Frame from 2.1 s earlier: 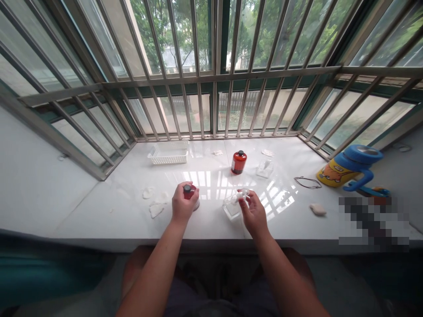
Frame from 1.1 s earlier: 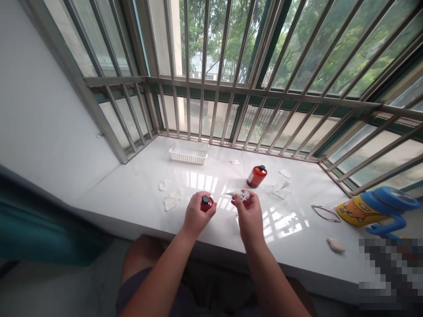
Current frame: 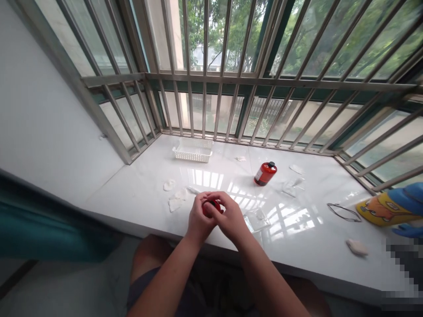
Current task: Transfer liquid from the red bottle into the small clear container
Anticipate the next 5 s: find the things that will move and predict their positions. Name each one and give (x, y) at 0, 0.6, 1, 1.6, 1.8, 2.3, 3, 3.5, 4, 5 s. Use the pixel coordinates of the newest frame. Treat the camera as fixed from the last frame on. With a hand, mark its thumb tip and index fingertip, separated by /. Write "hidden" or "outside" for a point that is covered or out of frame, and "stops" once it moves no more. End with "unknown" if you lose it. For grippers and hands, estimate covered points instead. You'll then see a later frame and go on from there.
red bottle: (211, 208) (218, 210) (221, 212) (226, 214) (226, 214) (226, 215) (226, 214) (226, 214) (227, 215) (229, 220)
black bottle cap: hidden hidden hidden (288, 200) (293, 221) stops
left hand: (219, 210)/(209, 197) (228, 213)/(218, 194) (235, 219)/(220, 193) (236, 219)/(229, 203) (236, 219)/(231, 204) (236, 219)/(230, 204) (237, 218)/(230, 205) (236, 218)/(231, 205) (237, 218)/(230, 205) (238, 228)/(232, 210)
right hand: (208, 203)/(208, 201) (225, 214)/(221, 207) (227, 214)/(222, 209) (287, 204)/(287, 205) (291, 221)/(292, 224) (293, 227)/(292, 223) (248, 223)/(261, 206) (246, 224)/(260, 207) (244, 231)/(258, 208) (248, 226)/(257, 201)

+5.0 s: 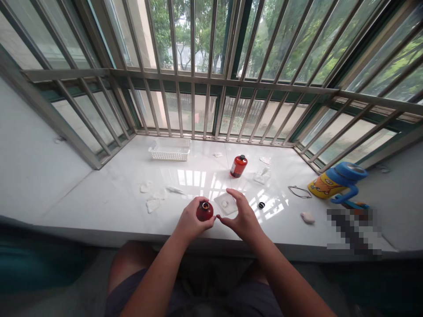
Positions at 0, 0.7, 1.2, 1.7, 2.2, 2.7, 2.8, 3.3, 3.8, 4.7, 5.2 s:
red bottle: (205, 211) (214, 212) stops
small clear square container: (226, 204) (229, 206) (228, 204) (226, 202) (224, 201) (223, 201) (223, 201) (222, 200) (221, 200) stops
left hand: (213, 218)/(208, 202) (221, 220)/(214, 198) stops
right hand: (222, 214)/(228, 191) (230, 213)/(226, 192) (232, 211)/(224, 191) (232, 209)/(222, 190) (231, 209)/(220, 190) (231, 209)/(219, 190) (231, 208)/(219, 191) (231, 208)/(218, 190) (231, 208)/(218, 191) (232, 204)/(219, 190) (233, 201)/(219, 189)

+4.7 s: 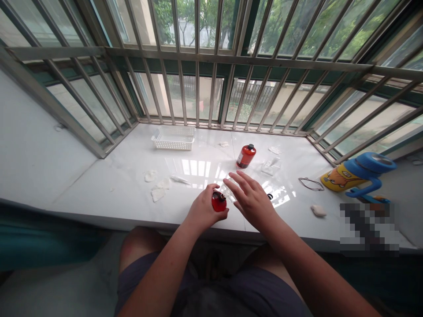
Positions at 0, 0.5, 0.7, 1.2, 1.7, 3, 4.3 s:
small clear square container: (229, 192) (229, 190) (229, 190) (229, 189) (229, 188) (227, 186) (225, 185)
right hand: (238, 195)/(225, 182) (240, 193)/(225, 180) (239, 192)/(226, 180) (240, 190)/(225, 177) (239, 189)/(224, 177) (238, 185)/(220, 176) (233, 185)/(218, 178)

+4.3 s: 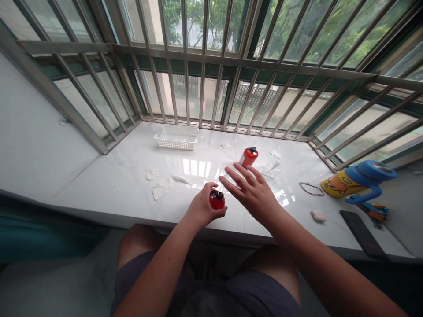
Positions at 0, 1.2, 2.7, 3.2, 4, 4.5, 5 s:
red bottle: (217, 200) (216, 200) (215, 200) (215, 199) (214, 199) (209, 202) (212, 192)
black bottle cap: (271, 200) (271, 200) (271, 200) (271, 200) (271, 200) (271, 200) (254, 196)
small clear square container: (227, 186) hidden hidden hidden hidden (234, 198) (235, 197)
left hand: (226, 210)/(217, 188) (225, 209)/(216, 187) (225, 209)/(215, 188) (223, 209)/(215, 189) (223, 209)/(213, 188) (219, 207)/(208, 188) (222, 195)/(209, 181)
right hand: (236, 186)/(221, 179) (232, 187)/(217, 181) (227, 187)/(212, 182) (226, 187)/(211, 183) (227, 192)/(207, 186) (230, 201)/(236, 188) (264, 198)/(269, 189)

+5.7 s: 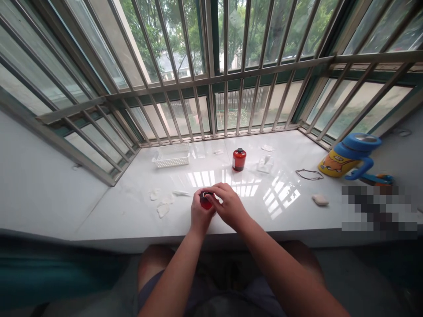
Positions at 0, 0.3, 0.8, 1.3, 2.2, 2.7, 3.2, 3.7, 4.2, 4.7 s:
red bottle: (206, 202) (208, 202) (207, 202) (207, 200) (207, 201) (207, 200) (197, 195) (262, 173) (267, 178) (267, 178)
black bottle cap: (205, 194) (205, 195) (204, 195) (204, 195) (205, 196) (205, 196) (201, 184) (265, 165) (271, 169) (271, 169)
twisted white tissue: (180, 193) (180, 193) (180, 193) (180, 193) (180, 193) (180, 193) (180, 193) (185, 194) (203, 188) (232, 201)
left hand: (215, 200)/(205, 191) (214, 201)/(206, 191) (214, 201)/(205, 191) (216, 201)/(205, 191) (216, 201)/(205, 191) (208, 200)/(205, 192) (207, 207)/(185, 188) (179, 197)/(186, 191) (200, 189)/(203, 185) (226, 203)/(230, 191)
right hand: (209, 195)/(204, 191) (205, 197)/(205, 195) (207, 198)/(207, 196) (209, 199)/(214, 194) (211, 203)/(214, 192) (207, 202)/(205, 190) (200, 188)/(205, 185) (262, 167)/(265, 165) (246, 180)/(242, 189) (235, 187)/(234, 189)

